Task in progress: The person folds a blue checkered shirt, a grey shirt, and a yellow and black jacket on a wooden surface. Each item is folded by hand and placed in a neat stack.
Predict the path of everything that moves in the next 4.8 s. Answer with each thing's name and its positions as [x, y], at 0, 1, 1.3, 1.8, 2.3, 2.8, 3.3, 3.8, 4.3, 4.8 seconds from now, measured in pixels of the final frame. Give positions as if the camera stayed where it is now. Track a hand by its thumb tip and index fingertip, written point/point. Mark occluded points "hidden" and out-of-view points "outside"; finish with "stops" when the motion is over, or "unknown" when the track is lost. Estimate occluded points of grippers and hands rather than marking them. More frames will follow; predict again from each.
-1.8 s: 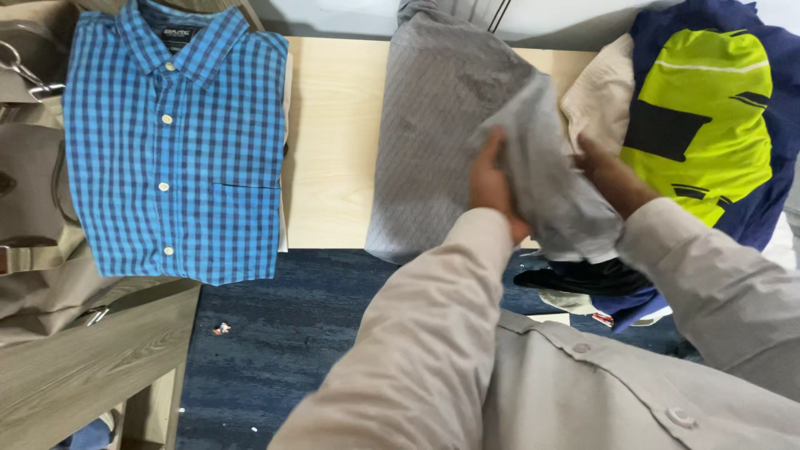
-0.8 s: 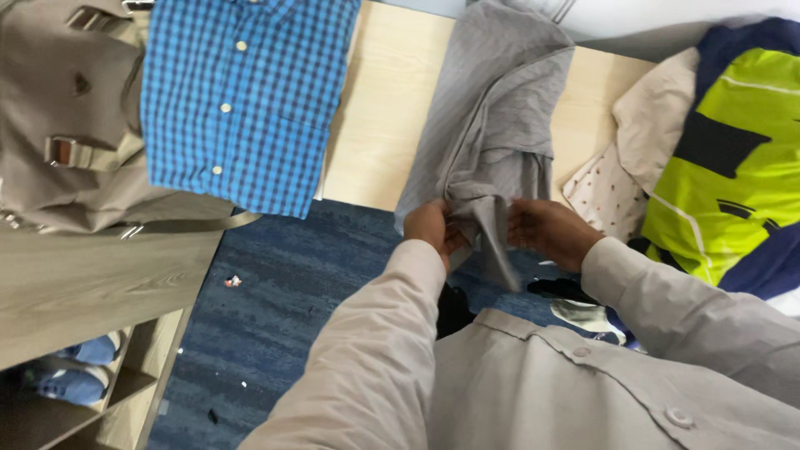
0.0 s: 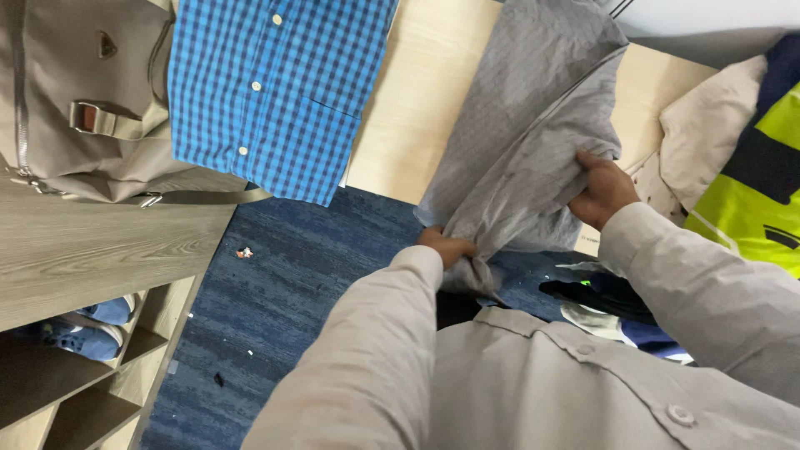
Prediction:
grey striped shirt: [531, 138] [544, 132] [543, 135] [538, 129] [540, 133] [529, 128] [532, 136] [536, 140] [541, 144] [537, 166]
left hand: [469, 245]/[448, 236] [494, 201]/[496, 179] [541, 205]/[551, 196] [498, 169]/[496, 167] [427, 177]/[411, 166] [512, 187]/[519, 184] [389, 193]/[386, 197] [468, 210]/[427, 200] [460, 235]/[437, 214] [459, 238]/[431, 232]
right hand: [580, 150]/[562, 144] [574, 196]/[550, 194] [573, 193]/[549, 195] [575, 194]/[551, 190] [576, 195]/[553, 191] [564, 205]/[542, 204] [573, 215]/[575, 240] [566, 216]/[563, 256] [559, 237]/[554, 242] [550, 247]/[552, 255]

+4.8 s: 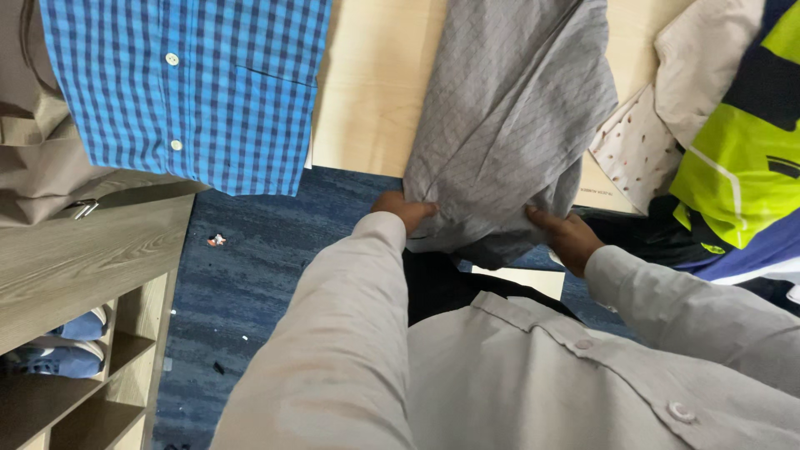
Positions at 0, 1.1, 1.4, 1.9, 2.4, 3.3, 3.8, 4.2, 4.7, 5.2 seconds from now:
grey striped shirt: [512, 119] [504, 147] [494, 146] [500, 62] [490, 61] [496, 50] [501, 78] [490, 129] [495, 118] [500, 103]
left hand: [434, 209]/[405, 204] [437, 213]/[420, 160] [439, 187]/[442, 184] [399, 49]/[443, 86] [445, 89]/[412, 96] [442, 45]/[425, 58] [433, 119]/[416, 132] [428, 178]/[402, 181] [470, 96]/[448, 86] [447, 24]/[428, 24]
right hand: [532, 208]/[535, 213] [558, 227]/[532, 212] [575, 211]/[544, 196] [592, 82]/[563, 92] [533, 118]/[554, 146] [551, 81]/[580, 89] [539, 144]/[548, 144] [536, 195]/[539, 190] [555, 137]/[565, 134] [560, 92]/[582, 80]

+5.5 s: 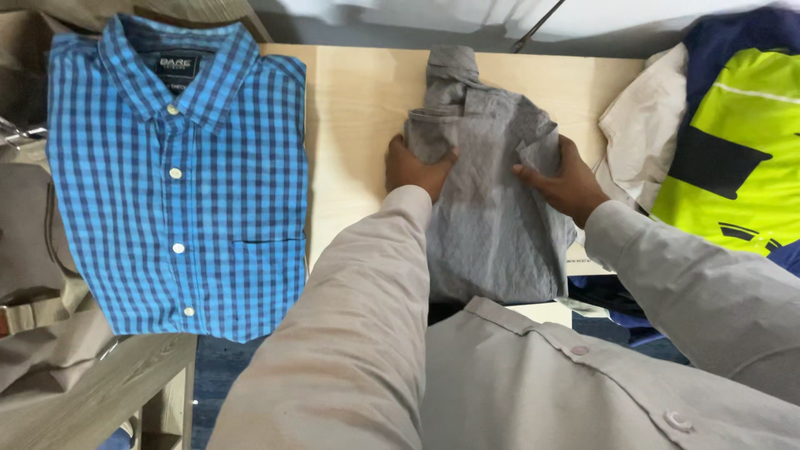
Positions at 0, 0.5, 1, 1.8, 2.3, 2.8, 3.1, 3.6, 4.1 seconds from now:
grey striped shirt: [488, 188] [493, 183] [663, 11] [501, 182] [491, 174] [498, 178] stops
left hand: [457, 151]/[399, 134] [460, 151]/[456, 144] outside [454, 247]/[447, 224] [450, 195]/[421, 201] [484, 204]/[467, 112] [491, 131]/[476, 102] [465, 132]/[397, 124] [473, 241]/[388, 219]
right hand: [517, 169]/[552, 139] [539, 148]/[533, 147] outside [562, 223]/[560, 206] [551, 190]/[578, 167] [546, 182]/[558, 154] [554, 179]/[558, 158] [554, 174]/[561, 161] [583, 203]/[602, 196]

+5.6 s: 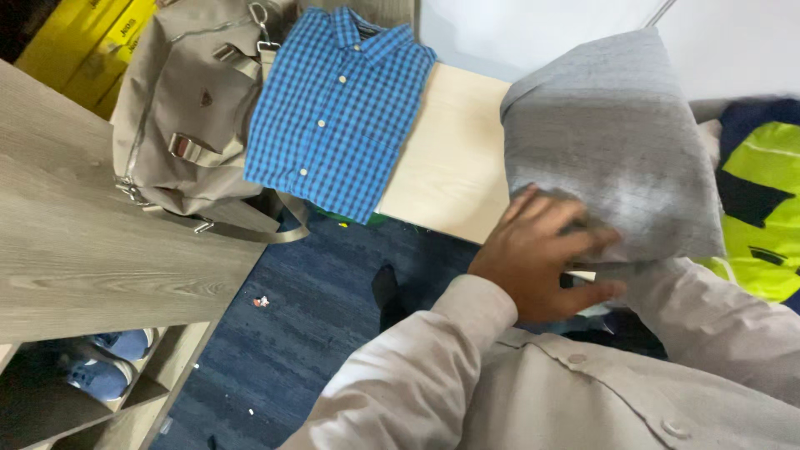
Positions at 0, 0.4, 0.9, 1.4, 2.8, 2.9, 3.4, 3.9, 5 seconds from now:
grey striped shirt: [612, 153] [479, 46] [364, 5] [357, 19] [347, 25] [347, 29] [353, 48] [361, 59] [330, 71]
left hand: [603, 287]/[604, 239] [432, 109]/[409, 77] [315, 30]/outside [379, 87]/[328, 16] [385, 83]/[327, 15] [385, 92]/[329, 20] [385, 125]/[339, 45] [389, 129]/[344, 54] [538, 140]/[536, 137]
right hand: [600, 144]/[538, 143] outside/[494, 3] outside outside [343, 31]/outside [343, 32]/outside [350, 57]/[346, 14] [354, 69]/[351, 26] [630, 139]/[637, 130]

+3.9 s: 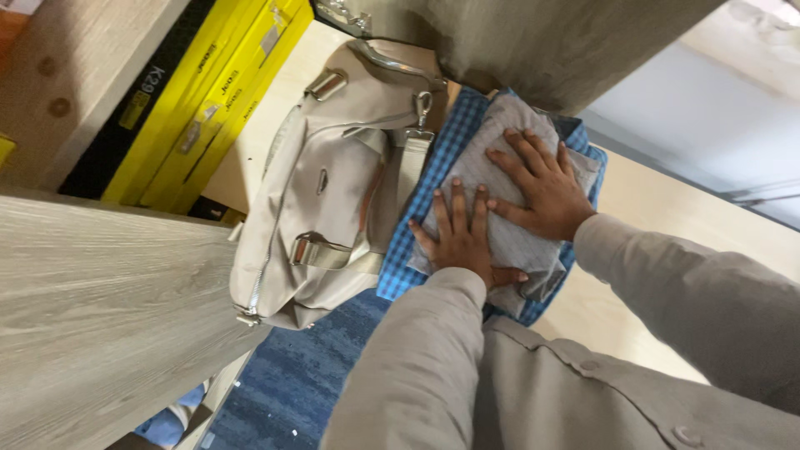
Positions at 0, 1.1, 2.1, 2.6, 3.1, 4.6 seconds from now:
grey striped shirt: [502, 200] [465, 208] stops
left hand: [526, 285]/[479, 186] [702, 330]/[693, 317] outside outside outside outside
right hand: [491, 207]/[491, 154] [789, 325]/[796, 313] outside outside outside outside

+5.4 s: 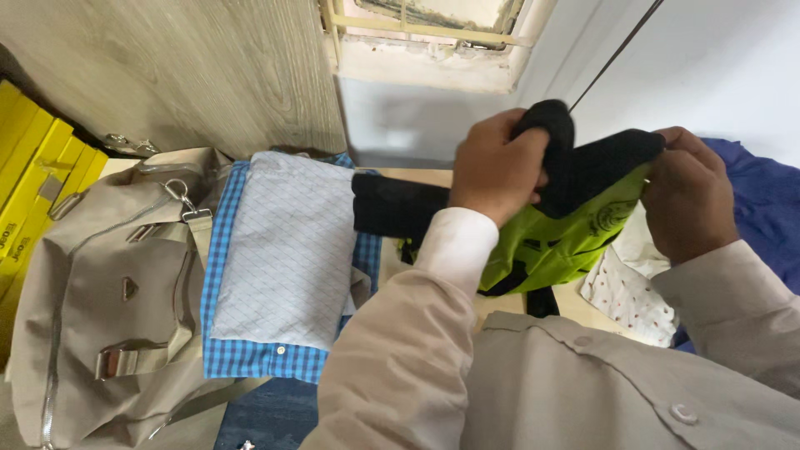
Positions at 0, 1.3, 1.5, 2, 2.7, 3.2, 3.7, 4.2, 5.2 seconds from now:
neon yellow and black jacket: [562, 212] [559, 207] [560, 236] [568, 245] [554, 219] [582, 261] [532, 253] [562, 228] [563, 250]
left hand: [536, 132]/[546, 131] [500, 125]/[511, 120] [549, 167]/[549, 154] [547, 219]/[531, 207] [337, 59]/[341, 48] [575, 264]/[554, 241] [550, 148]/[539, 169] [573, 248]/[557, 217] [546, 232]/[540, 177]
right hand: [642, 168]/[634, 169] [645, 179]/[636, 168] [607, 218]/[604, 196] [663, 210]/[643, 207] [632, 239]/[626, 233] [610, 210]/[578, 223] [575, 258]/[554, 241] [636, 198]/[615, 188] [592, 260]/[593, 252]

